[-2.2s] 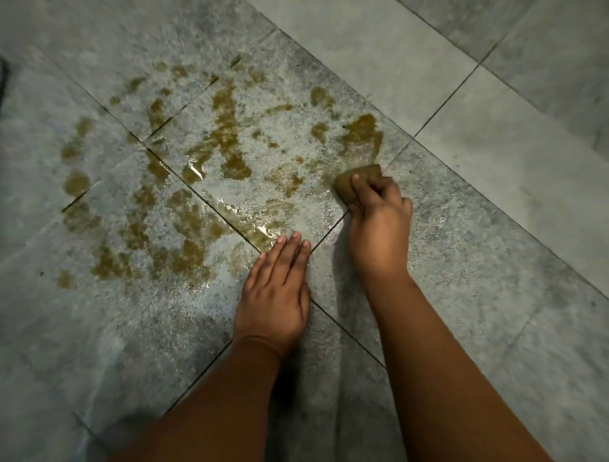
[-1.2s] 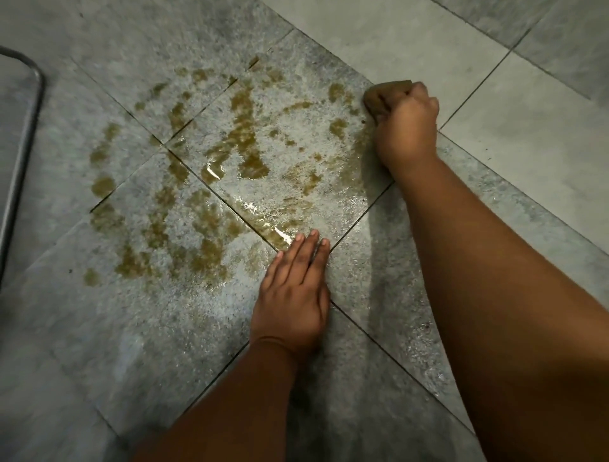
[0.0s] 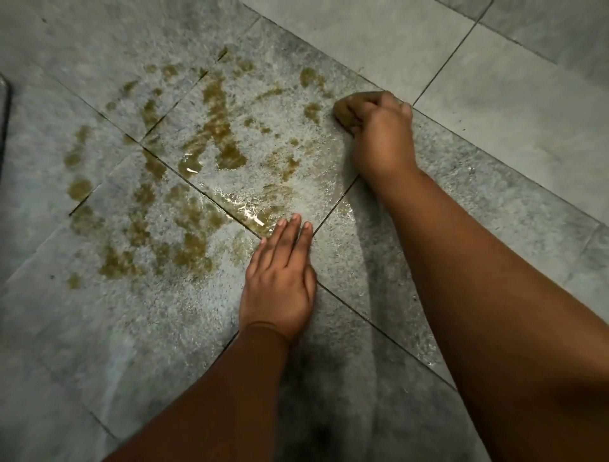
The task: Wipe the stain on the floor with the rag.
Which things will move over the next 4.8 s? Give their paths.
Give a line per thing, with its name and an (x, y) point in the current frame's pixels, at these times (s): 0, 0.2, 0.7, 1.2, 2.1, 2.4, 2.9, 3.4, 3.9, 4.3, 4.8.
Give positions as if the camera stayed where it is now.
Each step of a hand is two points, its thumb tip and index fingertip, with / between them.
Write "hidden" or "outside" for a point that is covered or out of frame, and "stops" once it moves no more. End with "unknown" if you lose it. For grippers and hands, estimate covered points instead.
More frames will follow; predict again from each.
brown rag: (354, 109) (335, 169) (340, 121) (353, 237) (275, 184) (259, 276) (265, 213) (230, 197) (178, 219) (190, 287) (169, 268)
left hand: (305, 260)/(305, 222) (305, 261)/(306, 223) (303, 261)/(304, 223) (303, 261)/(306, 223) (112, 261)/(101, 223) (139, 309)/(103, 269) (197, 316)/(155, 284) (158, 321)/(116, 287) (165, 316)/(121, 286) (154, 320)/(122, 286) (153, 319)/(122, 285)
right hand: (357, 124)/(351, 101) (338, 191)/(327, 162) (338, 143)/(335, 118) (362, 265)/(345, 235) (239, 160)/(247, 128) (265, 298)/(246, 265) (282, 233)/(255, 207) (235, 210)/(223, 189) (177, 234)/(173, 211) (194, 320)/(177, 289) (174, 292)/(154, 265)

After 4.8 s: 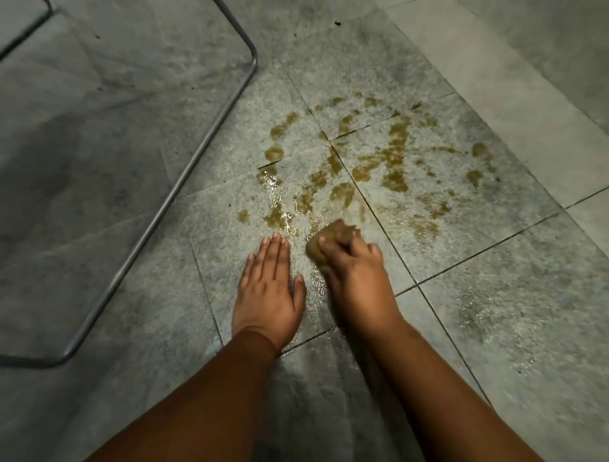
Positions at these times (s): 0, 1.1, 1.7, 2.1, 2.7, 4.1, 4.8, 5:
brown rag: (330, 240) (285, 201) (265, 192) (256, 192) (256, 200) (313, 196) (346, 167) (347, 160)
left hand: (298, 272)/(283, 235) (298, 275)/(265, 239) stops
right hand: (325, 260)/(319, 233) (289, 216)/(276, 193) (270, 206)/(256, 187) (258, 205)/(246, 191) (260, 218)/(244, 203) (324, 219)/(307, 192) (351, 182)/(342, 158) (348, 174)/(343, 155)

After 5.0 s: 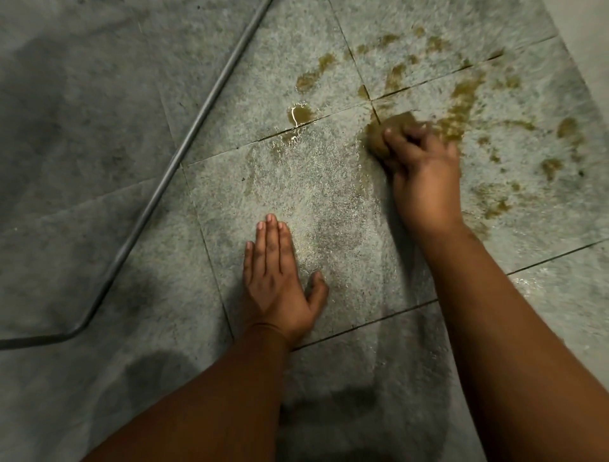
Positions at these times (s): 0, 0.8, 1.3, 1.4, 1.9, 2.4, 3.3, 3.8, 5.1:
brown rag: (391, 134) (356, 231) (424, 239) (404, 275) (457, 344) (456, 336) (434, 330) (446, 320) (505, 244)
left hand: (315, 270)/(278, 224) (315, 271)/(278, 224) (316, 272)/(278, 224) (317, 272)/(278, 224) (391, 282)/(403, 281) (428, 302)/(425, 296) (428, 280)/(396, 278) (440, 319)/(479, 302) (442, 217)/(439, 175)
right hand: (390, 154)/(387, 127) (355, 262)/(346, 229) (415, 260)/(412, 231) (397, 298)/(392, 269) (483, 337)/(481, 316) (493, 340)/(475, 308) (465, 322)/(472, 314) (474, 314)/(479, 303) (453, 250)/(492, 215)

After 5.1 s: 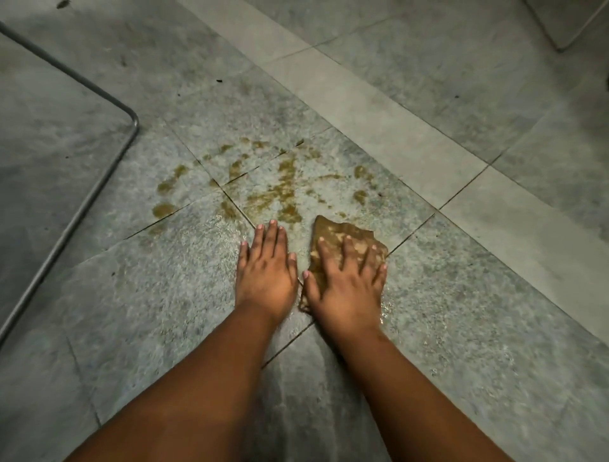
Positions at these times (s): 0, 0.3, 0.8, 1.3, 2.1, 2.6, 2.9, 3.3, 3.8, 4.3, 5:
brown rag: (341, 252) (334, 221) (331, 207) (346, 193) (340, 217) (344, 166) (324, 186) (291, 145) (285, 147) (301, 176) (300, 185)
right hand: (307, 270)/(324, 235) (314, 222)/(322, 198) (320, 217)/(327, 196) (334, 203)/(354, 181) (332, 230)/(348, 209) (332, 175)/(349, 157) (317, 200)/(325, 179) (290, 150)/(295, 137) (283, 150)/(286, 135) (301, 179)/(305, 161) (299, 188)/(304, 172)

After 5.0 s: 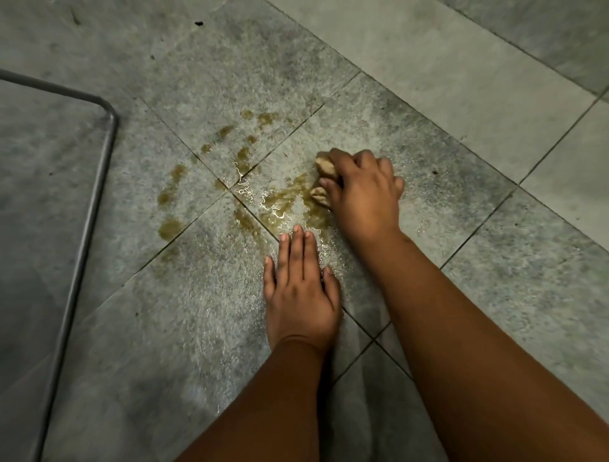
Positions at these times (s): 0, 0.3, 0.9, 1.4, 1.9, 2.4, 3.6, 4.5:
brown rag: (327, 175) (338, 225) (322, 206) (289, 152) (292, 170) (323, 211) (384, 319) (291, 308)
left hand: (324, 267)/(305, 231) (323, 267)/(300, 233) (323, 267)/(296, 234) (326, 265)/(296, 227) (325, 266)/(292, 228) (322, 267)/(291, 232) (311, 296)/(279, 251) (220, 311)/(182, 280)
right hand: (326, 181)/(331, 156) (337, 242)/(343, 218) (322, 223)/(328, 198) (287, 157)/(288, 133) (294, 176)/(294, 153) (321, 217)/(325, 193) (382, 326)/(379, 300) (290, 315)/(289, 282)

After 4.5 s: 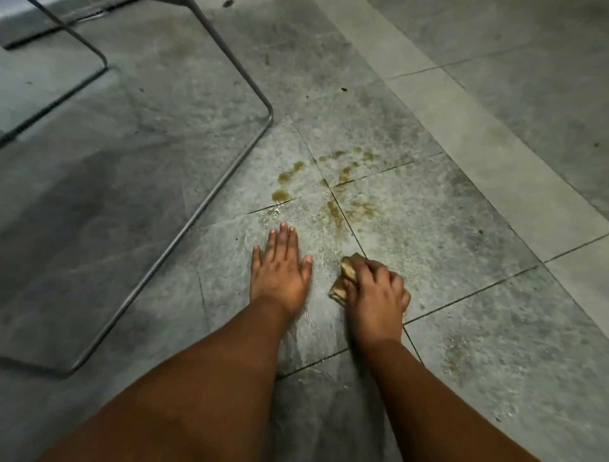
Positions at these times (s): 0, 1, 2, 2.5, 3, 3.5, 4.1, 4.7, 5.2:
brown rag: (349, 275) (334, 195) (317, 229) (284, 190) (277, 164) (274, 172) (288, 182) (328, 182) (352, 165)
left hand: (306, 252)/(289, 223) (300, 249)/(278, 221) stops
right hand: (348, 279)/(354, 257) (332, 197)/(341, 188) (315, 242)/(321, 228) (281, 197)/(290, 187) (274, 168)/(279, 157) (269, 176)/(275, 165) (283, 187)/(289, 174) (324, 185)/(333, 172) (349, 167)/(360, 157)

